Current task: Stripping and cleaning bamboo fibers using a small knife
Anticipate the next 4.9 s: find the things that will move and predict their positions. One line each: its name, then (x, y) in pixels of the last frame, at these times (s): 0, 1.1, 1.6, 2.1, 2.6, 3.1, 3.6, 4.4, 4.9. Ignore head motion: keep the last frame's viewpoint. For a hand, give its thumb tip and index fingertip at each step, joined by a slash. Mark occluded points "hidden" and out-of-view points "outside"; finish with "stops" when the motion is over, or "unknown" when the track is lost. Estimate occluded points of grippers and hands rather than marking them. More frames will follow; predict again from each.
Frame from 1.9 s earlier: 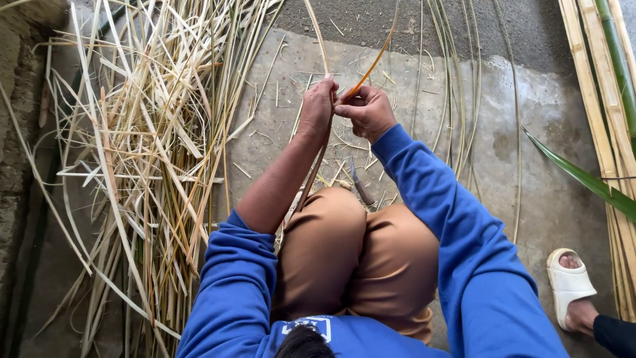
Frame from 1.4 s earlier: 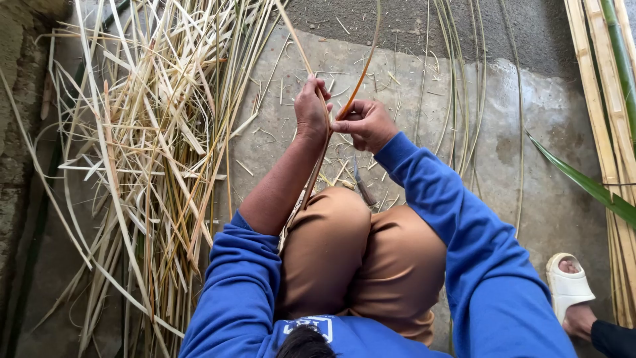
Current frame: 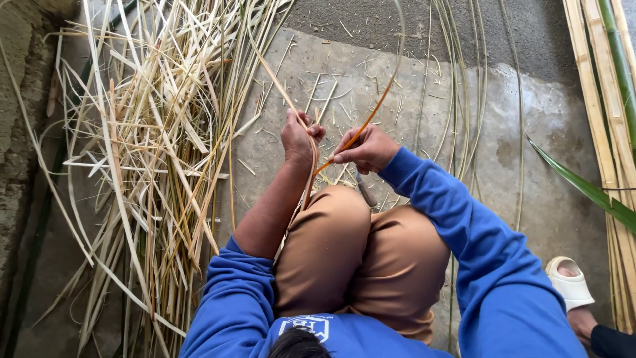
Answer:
small knife with wooden handle: (364, 187) (364, 187) (364, 187) (364, 187) (364, 187) (364, 187) (373, 142) (381, 134) (357, 134)
pale tan bamboo strip: (292, 107) (261, 120) (235, 136) stops
thin orange-green bamboo strip: (374, 112) (379, 114) (447, 133) (472, 165) (463, 174) (469, 172) (469, 172) (469, 172) hidden
thin green bamboo strip: hidden (291, 175) (291, 175) (291, 175) (291, 175) (291, 175) (302, 139) (299, 142) (292, 180)
left hand: (285, 110)/(299, 114) (260, 132)/(273, 131) (235, 183)/(221, 176) (274, 217)/(271, 203) (277, 217)/(274, 219) (271, 201)/(271, 201) (291, 161)/(284, 155) (298, 168)/(297, 164) (273, 232)/(277, 226)
right hand: (338, 160)/(338, 152) (348, 145)/(351, 137) (441, 143)/(438, 142) (464, 211)/(457, 212) (467, 224)/(461, 230) (388, 201)/(392, 204) (370, 171)/(381, 170) (374, 149)/(369, 148) (331, 145)/(322, 146)

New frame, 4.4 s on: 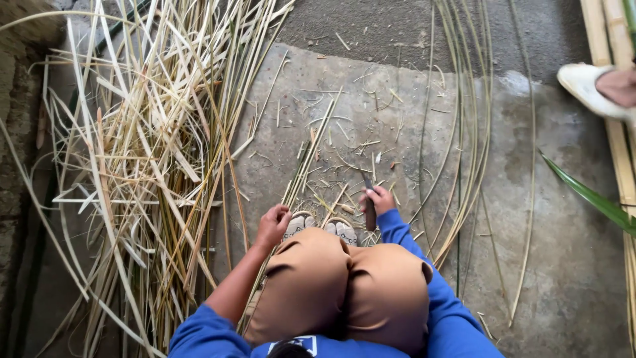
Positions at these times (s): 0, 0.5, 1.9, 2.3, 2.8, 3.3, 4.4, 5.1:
small knife with wooden handle: (370, 202) (329, 216) (323, 233) (325, 228) (339, 227) (332, 226) (320, 245) (367, 209)
thin green bamboo strip: (289, 199) (282, 245) (308, 247) (306, 243) (302, 258) (285, 250) (294, 242) (289, 264)
left hand: (292, 215)/(290, 211) (267, 287)/(271, 280) (299, 217)/(304, 214) (295, 226)/(301, 222) (296, 240)/(301, 236) (284, 229)/(287, 221) (301, 214)/(305, 211) (294, 241)/(296, 238)
right hand: (369, 191)/(364, 189) (321, 204)/(313, 204) (312, 211)/(302, 204) (317, 202)/(310, 198) (331, 190)/(330, 188) (328, 193)/(321, 181) (314, 209)/(304, 203) (372, 160)/(365, 154)

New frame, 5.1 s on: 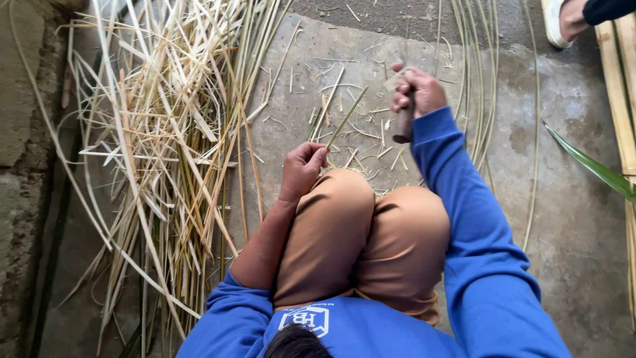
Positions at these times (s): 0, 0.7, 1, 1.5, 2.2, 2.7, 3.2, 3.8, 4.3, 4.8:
small knife with wooden handle: (406, 102) (365, 127) (369, 126) (369, 125) (398, 103) (374, 126) (369, 123) (414, 95) (370, 128) (377, 121)
thin green bamboo strip: (330, 141) (343, 113) (344, 114) (343, 116) (341, 130) (337, 119) (341, 119) (341, 132) (338, 118) (340, 127)
left hand: (324, 150)/(327, 148) (337, 117)/(340, 114) (340, 119)/(342, 116) (338, 122)/(342, 118) (338, 135)/(341, 133) (333, 128)/(336, 125) (337, 125)/(339, 124) (337, 139)/(340, 138) (330, 122)/(336, 122) (331, 131)/(339, 134)
right hand: (407, 70)/(399, 65) (352, 111)/(342, 103) (354, 111)/(348, 107) (355, 110)/(349, 108) (390, 70)/(390, 78) (362, 112)/(350, 98) (355, 108)/(345, 102) (414, 62)/(406, 55) (359, 117)/(348, 105) (366, 102)/(356, 97)

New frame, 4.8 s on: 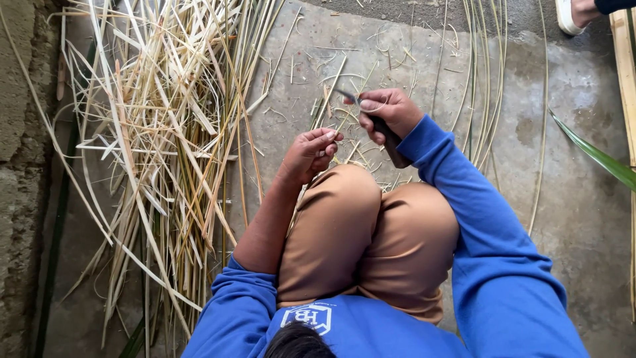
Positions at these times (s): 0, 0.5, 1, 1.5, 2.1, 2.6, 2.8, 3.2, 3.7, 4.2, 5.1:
small knife with wooden handle: (376, 121) (392, 104) (375, 125) (369, 121) (368, 121) (374, 117) (381, 111) (393, 110) (382, 115) (386, 121) (402, 105)
thin green bamboo strip: (339, 128) (336, 139) (337, 121) (339, 122) (340, 120) (339, 124) (341, 127) (329, 137) (342, 133) (336, 135) (321, 142)
left hand: (330, 133)/(337, 135) (329, 141)/(335, 145) (331, 130)/(332, 125) (337, 130)/(335, 125) (338, 127)/(336, 123) (335, 133)/(335, 129) (337, 136)/(334, 132) (324, 144)/(325, 141) (334, 144)/(336, 137) (329, 143)/(332, 136) (315, 152)/(319, 147)
right hand: (364, 103)/(354, 97) (385, 81)/(377, 73) (365, 111)/(353, 97) (358, 106)/(355, 102) (357, 107)/(347, 99) (364, 98)/(359, 94) (372, 90)/(369, 86) (385, 86)/(378, 76) (371, 94)/(367, 87) (374, 101)/(364, 86) (394, 84)/(394, 76)

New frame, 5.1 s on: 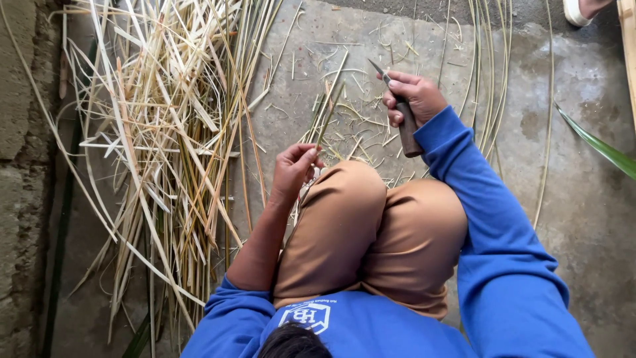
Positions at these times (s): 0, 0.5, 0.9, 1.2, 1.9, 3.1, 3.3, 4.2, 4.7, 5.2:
small knife with wooden handle: (399, 103) (375, 122) (386, 115) (380, 129) (394, 140) (366, 142) (368, 142) (369, 139) (410, 113) (395, 137)
thin green bamboo strip: (319, 141) (324, 125) (336, 119) (336, 132) (333, 143) (331, 142) (332, 142) (330, 135) (325, 132) (282, 162)
left hand: (313, 151)/(317, 146) (329, 133)/(326, 113) (341, 105)/(343, 99) (347, 112)/(347, 114) (345, 132)/(348, 133) (335, 129)/(336, 128) (335, 129)/(335, 130) (333, 122)/(336, 118) (326, 124)/(329, 119) (283, 168)/(281, 159)
right hand: (391, 82)/(391, 74) (362, 106)/(349, 92) (379, 94)/(365, 75) (366, 112)/(347, 96) (375, 124)/(354, 101) (354, 128)/(337, 104) (355, 126)/(338, 100) (355, 122)/(340, 92) (404, 87)/(398, 69) (386, 122)/(376, 129)

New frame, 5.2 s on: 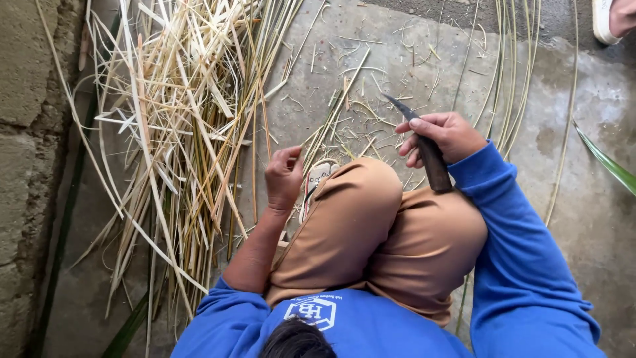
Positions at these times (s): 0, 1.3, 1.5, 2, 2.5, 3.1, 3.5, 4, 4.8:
small knife with wooden handle: (422, 137) (394, 137) (386, 141) (372, 125) (376, 124) (379, 129) (377, 134) (376, 139) (379, 127)
thin green bamboo strip: (302, 152) (344, 138) (349, 139) (360, 130) (363, 129) (367, 131) (369, 137) (367, 140) (357, 132)
left hand: (303, 158)/(301, 149) (341, 143)/(345, 130) (344, 149)/(346, 134) (357, 140)/(356, 126) (359, 140)/(361, 126) (362, 143)/(364, 129) (363, 148)/(366, 135) (360, 152)/(365, 142) (352, 141)/(354, 126)
right hand: (414, 122)/(403, 127) (382, 123)/(375, 134) (381, 135)/(379, 145) (368, 125)/(379, 143) (364, 130)/(381, 139) (368, 136)/(382, 141) (368, 139)/(383, 141) (367, 143)/(381, 142) (364, 138)/(386, 131)

